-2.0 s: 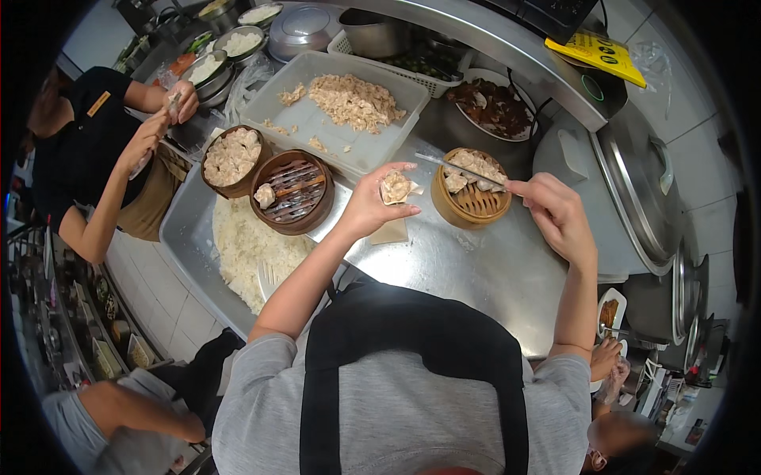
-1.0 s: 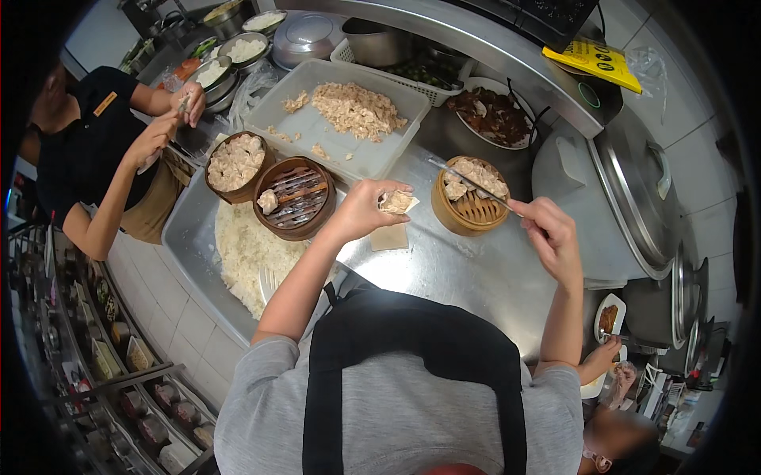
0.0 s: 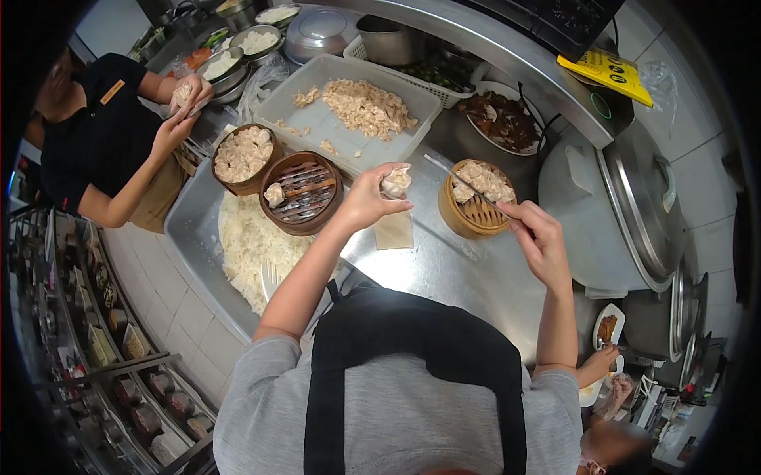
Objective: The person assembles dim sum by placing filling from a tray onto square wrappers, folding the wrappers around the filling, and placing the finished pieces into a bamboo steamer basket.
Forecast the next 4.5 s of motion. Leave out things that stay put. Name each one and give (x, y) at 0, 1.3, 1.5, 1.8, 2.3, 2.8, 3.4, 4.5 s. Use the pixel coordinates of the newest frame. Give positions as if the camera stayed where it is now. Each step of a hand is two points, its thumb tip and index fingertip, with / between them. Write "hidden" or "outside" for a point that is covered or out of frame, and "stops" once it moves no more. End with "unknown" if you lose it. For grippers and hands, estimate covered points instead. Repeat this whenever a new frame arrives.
metal spoon: (470, 185) (441, 205) (437, 204) (478, 196) (521, 211) (504, 212) (503, 219) (483, 231)
filled dumpling: (396, 182) (394, 189) (394, 187) (401, 183) (413, 175) (462, 162) (480, 160) (481, 175)
left hand: (412, 197)/(405, 177) (422, 205)/(407, 192) (421, 198)/(407, 190) (423, 202)/(418, 175) (438, 185)/(429, 178) (475, 167)/(469, 157) (482, 174)/(483, 162) (466, 194)/(480, 186)
right hand: (511, 225)/(498, 205) (494, 239)/(479, 217) (491, 240)/(474, 218) (512, 236)/(500, 212) (544, 233)/(535, 220) (525, 227)/(523, 224) (527, 236)/(518, 227) (494, 256)/(493, 249)

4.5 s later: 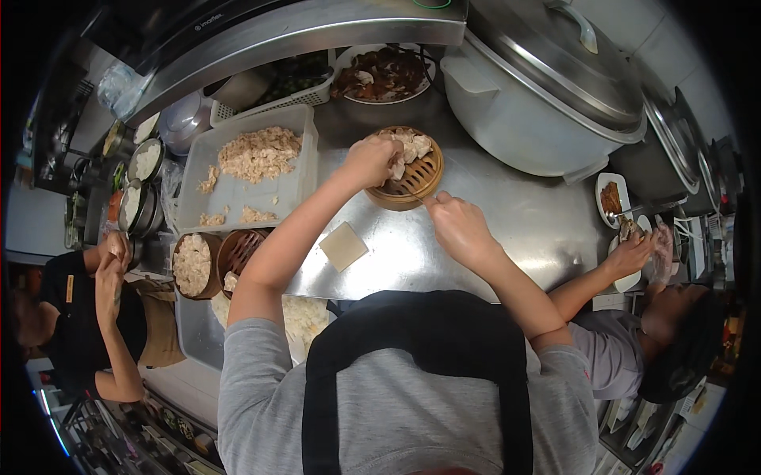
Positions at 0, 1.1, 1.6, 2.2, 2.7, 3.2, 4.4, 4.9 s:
metal spoon: (417, 197) (417, 182) (427, 169) (438, 157) (466, 163) (432, 177) (285, 150) (276, 150)
square dumpling wrapper: (342, 246) (342, 246) (342, 246) (342, 246) (342, 246) (354, 242) (314, 243) (273, 255)
left hand: (387, 169)/(395, 153) (352, 175)/(359, 165) (393, 194)/(392, 186) (389, 178)/(390, 165) (390, 171)/(398, 156) (361, 251)/(355, 240) (293, 235)/(307, 215) (249, 250)/(263, 226)
right hand: (442, 213)/(438, 207) (454, 190)/(446, 185) (456, 164)/(454, 164) (473, 152)/(471, 149) (502, 164)/(497, 161) (467, 176)/(458, 170) (316, 133)/(298, 137) (287, 135)/(282, 144)

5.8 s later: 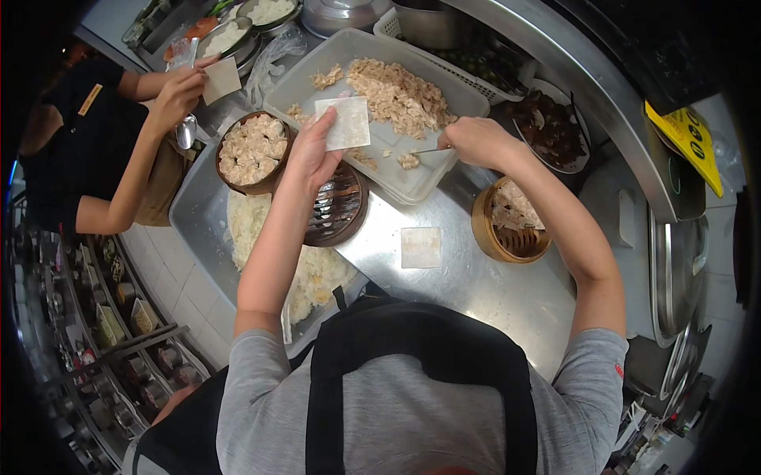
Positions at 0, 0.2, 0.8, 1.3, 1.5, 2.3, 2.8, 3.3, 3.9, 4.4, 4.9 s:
metal spoon: (433, 150) (457, 130) (518, 167) (545, 217) (548, 225) (494, 230) (475, 231) (439, 121) (472, 119) (524, 168) (530, 185)
square dumpling wrapper: (342, 122) (381, 109) hidden hidden hidden (459, 204) (386, 194) (319, 175) (411, 115) (431, 157) (430, 148)
left hand: (335, 102)/(351, 93) (382, 107)/(389, 105) (418, 153)/(416, 145) (409, 151)/(411, 145) (409, 150)/(414, 143) (415, 149)/(450, 143) (354, 159)/(376, 143) (285, 164)/(311, 142) (413, 125)/(412, 114) (416, 152)/(422, 140) (413, 142)/(414, 142)
right hand: (464, 138)/(445, 138) (491, 134)/(473, 126) (558, 208)/(543, 185) (570, 260)/(564, 236) (571, 270)/(566, 244) (528, 274)/(522, 251) (521, 267)/(505, 244) (466, 129)/(449, 125) (513, 133)/(493, 124) (563, 208)/(554, 190) (566, 225)/(557, 209)

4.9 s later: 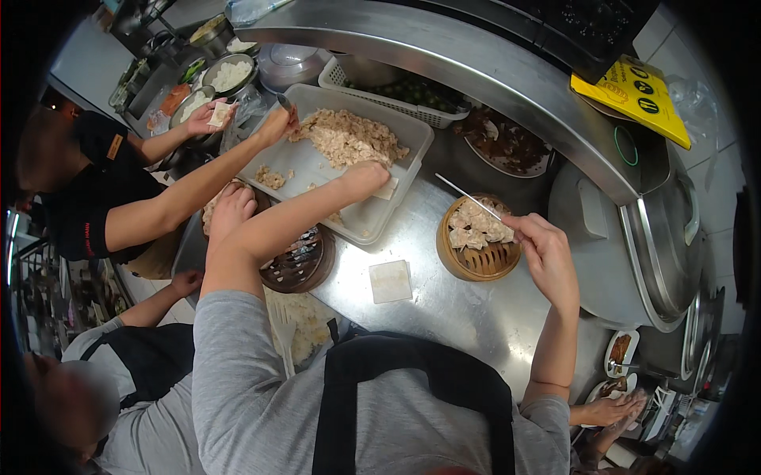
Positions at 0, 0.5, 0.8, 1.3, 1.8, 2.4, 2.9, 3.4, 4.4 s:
metal spoon: (476, 201) (484, 205) (476, 206) (464, 267) (458, 282) (456, 285) (506, 297) (525, 273) (470, 267)
square dumpling wrapper: (385, 184) (376, 152) (401, 176) (420, 228) (418, 228) (423, 237) (444, 268) (411, 241) (402, 248)
left hand: (376, 180)/(377, 180) (373, 148)/(378, 141) (370, 151)/(410, 147) (405, 208)/(433, 204) (403, 209)/(422, 203) (405, 204)/(423, 206) (450, 298)/(472, 259) (427, 260)/(427, 230) (425, 265)/(421, 243)
right hand: (522, 232)/(509, 218) (525, 248)/(513, 230) (517, 262)/(508, 239) (511, 307)/(495, 286) (502, 314)/(484, 293) (509, 317)/(491, 298) (576, 307)/(554, 297) (587, 312)/(567, 297) (524, 307)/(508, 289)

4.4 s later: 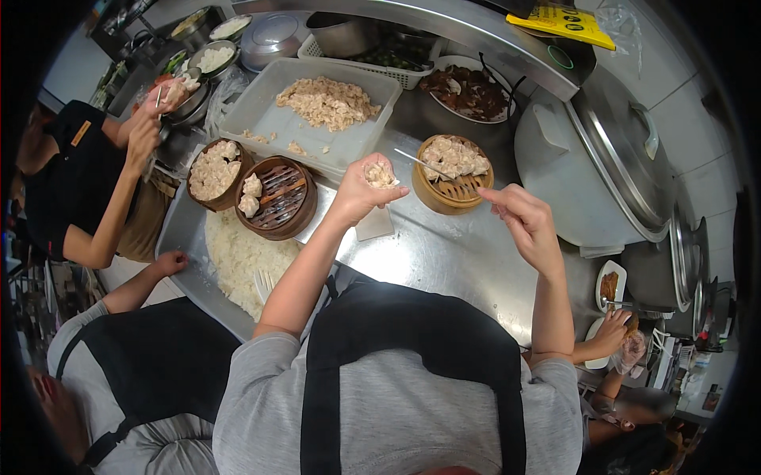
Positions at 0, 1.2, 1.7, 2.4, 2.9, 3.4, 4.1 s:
metal spoon: (445, 175) (348, 123) (325, 142) (355, 146) (374, 141) (365, 123) (400, 169)
square dumpling wrapper: (380, 176) (337, 191) (287, 191) (275, 185) (282, 173) (318, 148) (361, 150)
left hand: (404, 189)/(398, 171) (365, 199)/(354, 192) (317, 187)/(304, 190) (305, 184)/(293, 173) (307, 173)/(296, 162) (345, 150)/(330, 147) (390, 158)/(374, 151)
right hand: (503, 210)/(483, 188) (387, 115)/(367, 112) (354, 129)/(348, 131) (378, 118)/(365, 127) (392, 117)/(381, 132) (419, 119)/(396, 117) (465, 194)/(440, 175)

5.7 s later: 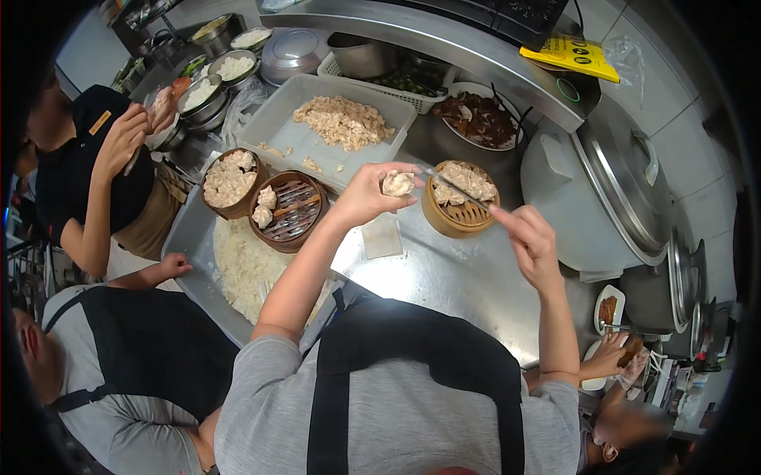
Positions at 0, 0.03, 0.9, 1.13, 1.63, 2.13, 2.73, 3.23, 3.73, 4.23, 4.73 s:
metal spoon: (464, 192) (455, 194) (453, 200) (454, 214) (490, 230) (491, 227) (486, 223) (524, 226) (456, 231) (384, 129) (378, 132)
square dumpling wrapper: (398, 184) (400, 186) (402, 186) (399, 189) (433, 181) (451, 209) stops
square dumpling wrapper: (382, 239) (382, 239) (382, 239) (382, 239) (382, 239) (382, 239) (382, 239) (388, 240) (373, 223) (333, 210) (301, 196)
left hand: (420, 196)/(411, 184) (421, 200)/(413, 186) (425, 201)/(413, 192) (421, 197)/(412, 186) (439, 188)/(436, 175) (447, 209)/(451, 199) (397, 215)/(399, 210) (385, 248)/(382, 244) (363, 212)/(373, 211) (335, 202)/(342, 187) (298, 187)/(303, 177)
right hand: (509, 231)/(492, 209) (506, 231)/(489, 209) (505, 237)/(485, 216) (511, 241)/(493, 218) (519, 243)/(509, 238) (523, 237)/(512, 232) (516, 231)/(511, 229) (544, 236)/(539, 229) (489, 242)/(478, 233) (414, 128)/(397, 124) (401, 129)/(386, 132)

